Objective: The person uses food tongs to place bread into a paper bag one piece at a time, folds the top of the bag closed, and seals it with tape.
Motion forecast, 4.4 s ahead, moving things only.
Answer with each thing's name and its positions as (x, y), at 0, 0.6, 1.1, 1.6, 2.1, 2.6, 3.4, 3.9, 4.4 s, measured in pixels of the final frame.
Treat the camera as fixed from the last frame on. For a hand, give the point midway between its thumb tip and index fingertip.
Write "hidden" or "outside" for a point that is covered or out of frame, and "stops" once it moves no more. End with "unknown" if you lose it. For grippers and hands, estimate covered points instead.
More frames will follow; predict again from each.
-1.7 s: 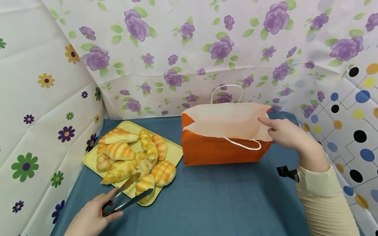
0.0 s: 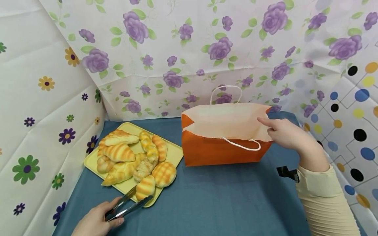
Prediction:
black metal food tongs: (126, 205) (127, 206) (128, 197) (135, 183) (143, 172) (145, 171) (154, 151) (175, 132) (200, 125)
spiral shell-shaped bread roll: (145, 187) (146, 188) (146, 178) (151, 162) (156, 148) (159, 148) (172, 128) (204, 116) (229, 114)
left hand: (125, 205) (125, 206) (126, 198) (132, 183) (139, 170) (141, 168) (148, 149) (170, 133) (194, 124)

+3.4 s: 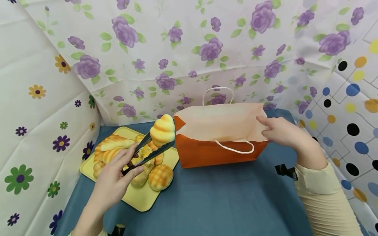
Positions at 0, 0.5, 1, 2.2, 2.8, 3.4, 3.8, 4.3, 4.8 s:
black metal food tongs: (146, 154) (167, 135) (191, 127) (215, 134) (191, 120) (192, 120) (200, 121) (228, 139) (230, 135)
spiral shell-shaped bread roll: (162, 131) (193, 117) (219, 115) (228, 136) (222, 141) (225, 140) (234, 138) (241, 140) (241, 141)
left hand: (141, 153) (162, 136) (185, 126) (205, 130) (206, 138) (206, 137) (213, 134) (219, 134) (218, 131)
right hand: (254, 123) (254, 125) (253, 126) (252, 131) stops

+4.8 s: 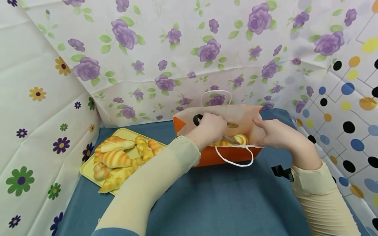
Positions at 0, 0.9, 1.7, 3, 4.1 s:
black metal food tongs: (229, 134) (210, 120) (173, 140) (149, 183) (149, 188)
left hand: (218, 131) (205, 120) (167, 141) (143, 182) (145, 187)

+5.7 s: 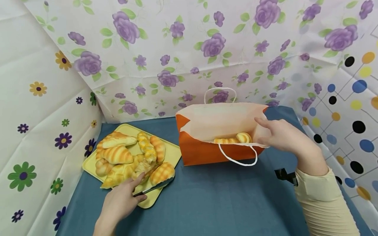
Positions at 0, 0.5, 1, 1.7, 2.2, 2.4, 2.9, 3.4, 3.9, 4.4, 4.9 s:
black metal food tongs: (150, 184) (152, 183) (153, 178) (153, 177) (151, 176) (151, 174) (149, 171) (145, 171) (142, 163) (151, 152) (167, 144)
round crosshatched bun: (162, 174) (165, 172) (168, 165) (168, 164) (166, 162) (165, 162) (162, 158) (160, 158) (157, 146) (170, 135) (192, 129)
left hand: (146, 183) (148, 182) (150, 178) (151, 176) (149, 175) (149, 174) (145, 173) (144, 173) (138, 166) (147, 157) (164, 149)

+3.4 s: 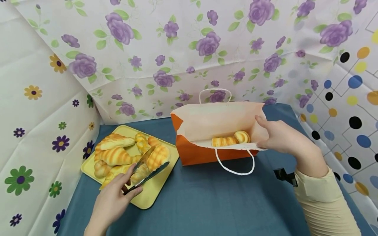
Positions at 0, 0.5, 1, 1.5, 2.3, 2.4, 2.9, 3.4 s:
black metal food tongs: (143, 172) (139, 164) (147, 153) (162, 145) (187, 133) (188, 132) (192, 127) (198, 121)
round crosshatched bun: (158, 158) (154, 147) (166, 135) (187, 129) (212, 120) (213, 120) (215, 116) (212, 117)
left hand: (141, 174) (135, 167) (143, 158) (159, 149) (182, 135) (183, 134) (188, 126) (192, 121)

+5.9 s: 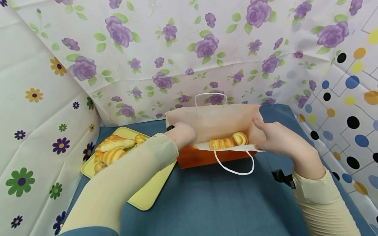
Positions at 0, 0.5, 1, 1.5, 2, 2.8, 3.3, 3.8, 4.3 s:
black metal food tongs: hidden hidden hidden (193, 141) (199, 137) (187, 125) (152, 126) (124, 132) (106, 144)

